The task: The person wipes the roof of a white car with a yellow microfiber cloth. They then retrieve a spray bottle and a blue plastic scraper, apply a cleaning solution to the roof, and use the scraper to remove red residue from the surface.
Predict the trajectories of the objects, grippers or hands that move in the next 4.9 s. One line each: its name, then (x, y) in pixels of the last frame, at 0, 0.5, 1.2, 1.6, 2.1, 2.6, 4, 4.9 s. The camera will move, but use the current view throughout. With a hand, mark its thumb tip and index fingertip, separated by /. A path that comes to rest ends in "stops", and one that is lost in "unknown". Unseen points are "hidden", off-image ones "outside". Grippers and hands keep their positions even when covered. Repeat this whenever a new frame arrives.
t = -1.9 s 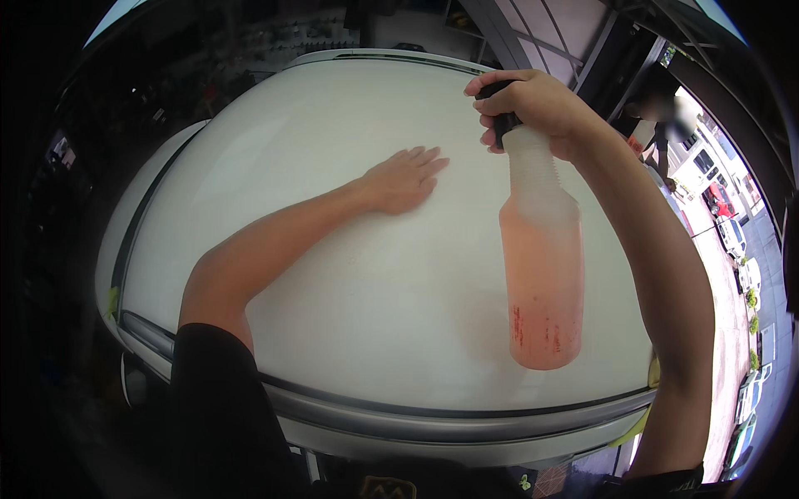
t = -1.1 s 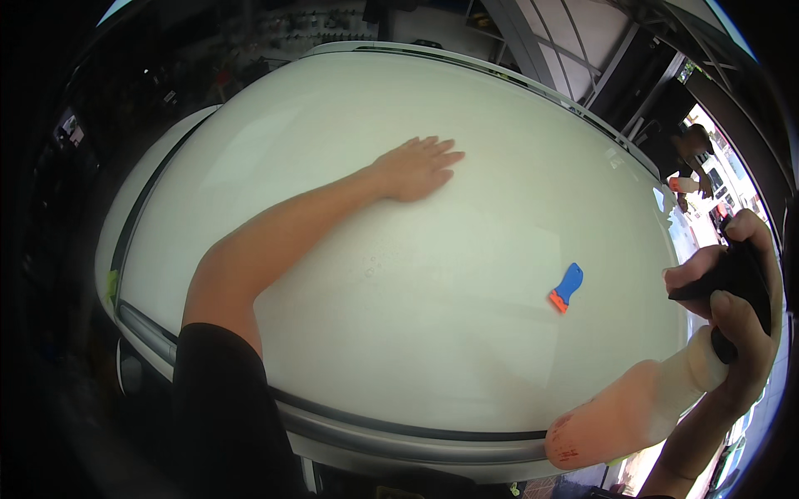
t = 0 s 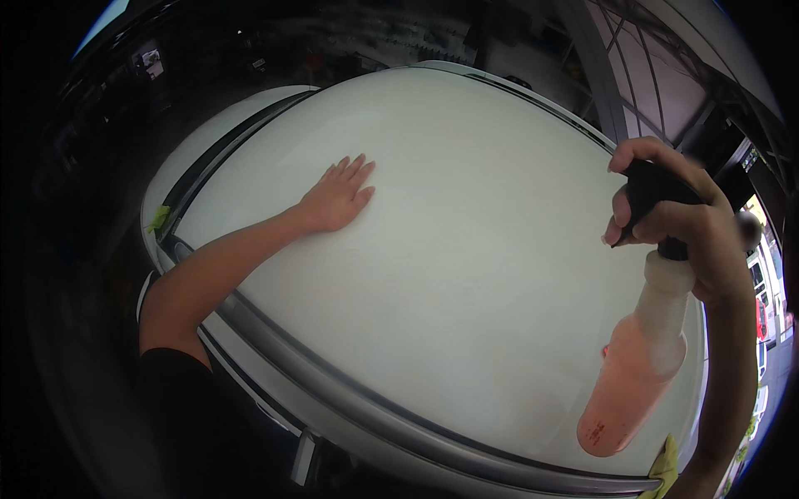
spray bottle with pink liquid: (645, 331) (502, 206) (564, 237) (621, 410) (645, 447) outside outside outside
left hand: (363, 188)/(362, 162) (441, 209)/(449, 180) (360, 135)/(357, 121) (385, 148)/(386, 130) (367, 266)/(384, 227) (353, 266)/(374, 233) (301, 286)/(300, 268) (331, 239)/(335, 206)
right hand: (650, 230)/(620, 175) (467, 102)/(446, 91) (582, 138)/(543, 80) (691, 329)/(702, 234) (695, 417)/(704, 350) unknown

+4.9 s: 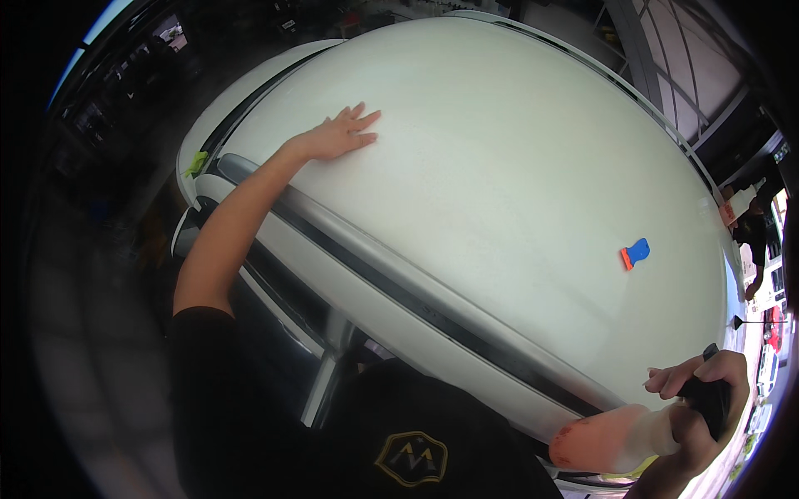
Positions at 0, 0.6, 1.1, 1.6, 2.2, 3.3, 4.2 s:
spray bottle with pink liquid: (633, 434) (652, 433) (656, 439) (658, 445) (656, 437) (698, 418) (673, 453)
blue plastic scraper with orange blade: (634, 253) (634, 253) (634, 253) (634, 253) (598, 270) hidden hidden
left hand: (372, 137)/(377, 115) (552, 346)/(588, 337) (567, 343)/(600, 340) (662, 248)/(667, 228) (633, 269)/(647, 241) (607, 185)/(625, 174) (614, 295)/(640, 285)
right hand: (682, 419)/(706, 361) (680, 437)/(690, 397) (679, 412)/(682, 372) (683, 428)/(690, 389) (683, 417)/(689, 376) (749, 366)/(755, 327) (711, 426)/(725, 401)

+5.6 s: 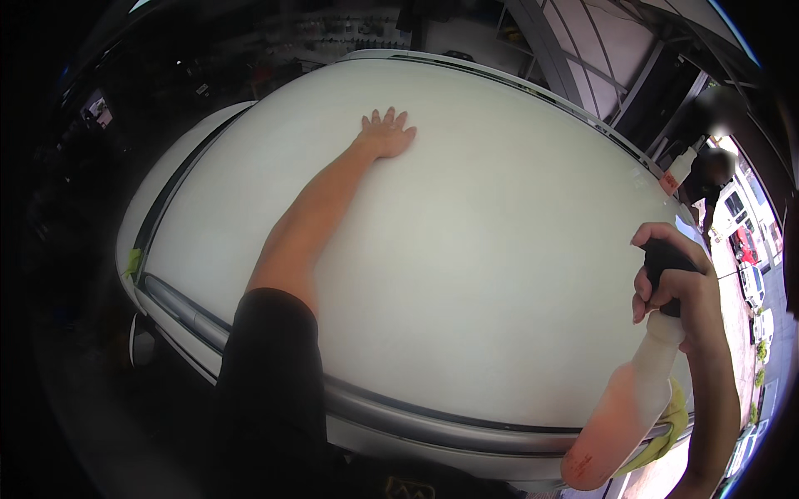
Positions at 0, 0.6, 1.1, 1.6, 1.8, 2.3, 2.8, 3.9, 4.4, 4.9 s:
spray bottle with pink liquid: (634, 387) (547, 187) (440, 152) (465, 212) (542, 332) (537, 389) (614, 459) (624, 181) stops
left hand: (416, 132)/(407, 114) (474, 155)/(470, 133) (409, 137)/(408, 119) (178, 236)/(172, 233) (213, 228)/(198, 226) (268, 285)/(241, 245) (359, 293)/(360, 244) (559, 281)/(570, 248) (640, 266)/(635, 236) (603, 304)/(616, 279)
right hand: (667, 300)/(639, 248) (495, 87)/(469, 79) (362, 68)/(342, 68) (412, 122)/(374, 95) (531, 234)/(467, 172) (484, 321)/(415, 273) (614, 402)/(577, 350) (647, 169)/(678, 158) (689, 347)/(695, 339) (689, 352)/(687, 343)

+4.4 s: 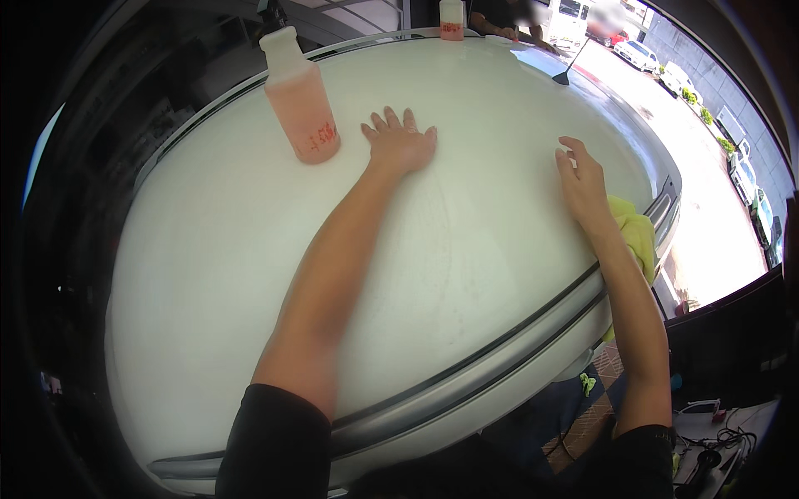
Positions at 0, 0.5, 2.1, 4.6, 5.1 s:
blue plastic scraper with orange blade: hidden hidden hidden (521, 364) (427, 322)
left hand: (431, 131)/(407, 111) (398, 210)/(399, 172) (377, 307)/(353, 315) unknown
right hand: (560, 154)/(563, 139) (563, 160)/(555, 151) (586, 197)/(580, 189) (570, 325)/(567, 330) (428, 330)/(421, 315)

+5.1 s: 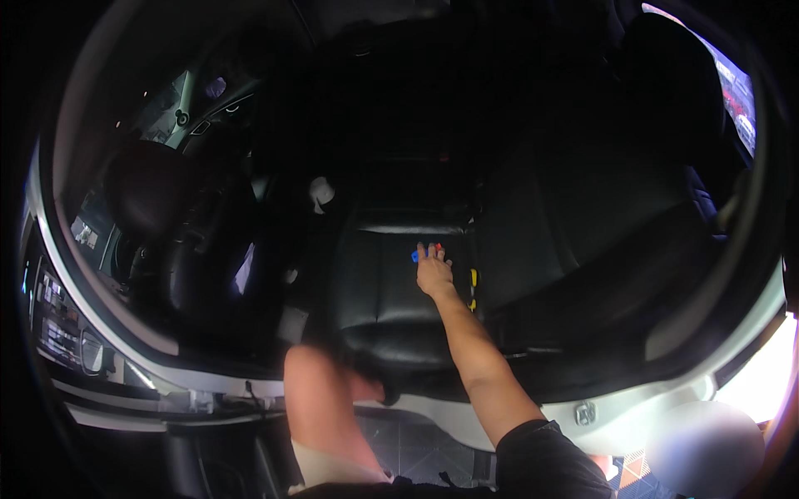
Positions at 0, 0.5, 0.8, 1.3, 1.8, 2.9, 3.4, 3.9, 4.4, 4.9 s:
blue plastic scraper with orange blade: (426, 254) (414, 321) outside hidden hidden hidden hidden hidden hidden hidden
right hand: (424, 271)/(423, 245) (416, 323)/(418, 313) outside unknown

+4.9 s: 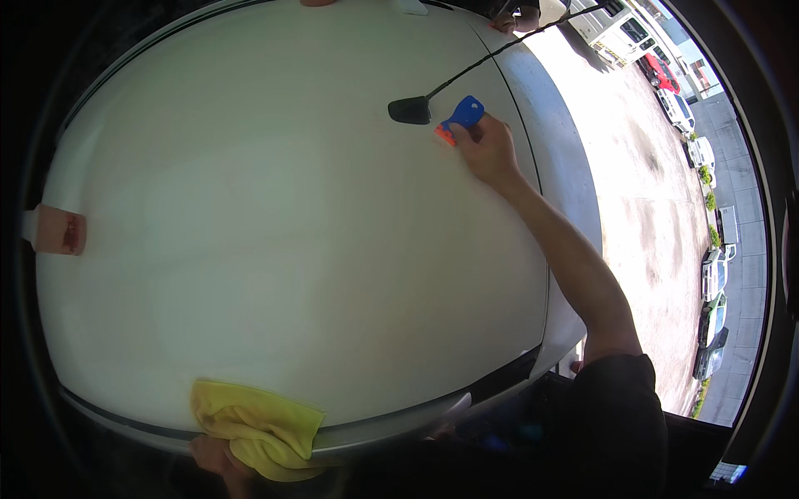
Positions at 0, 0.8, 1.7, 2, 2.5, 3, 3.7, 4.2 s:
blue plastic scraper with orange blade: (461, 120) (458, 136) (496, 108) (471, 120) (473, 75) (484, 94) (433, 145) (510, 128)
right hand: (473, 112)/(478, 115) (472, 113)/(479, 118) (471, 122)/(480, 134) (465, 129)/(476, 139) (454, 86)/(463, 91) (466, 108)/(474, 113) (442, 144)/(457, 154) (475, 144)/(485, 156)

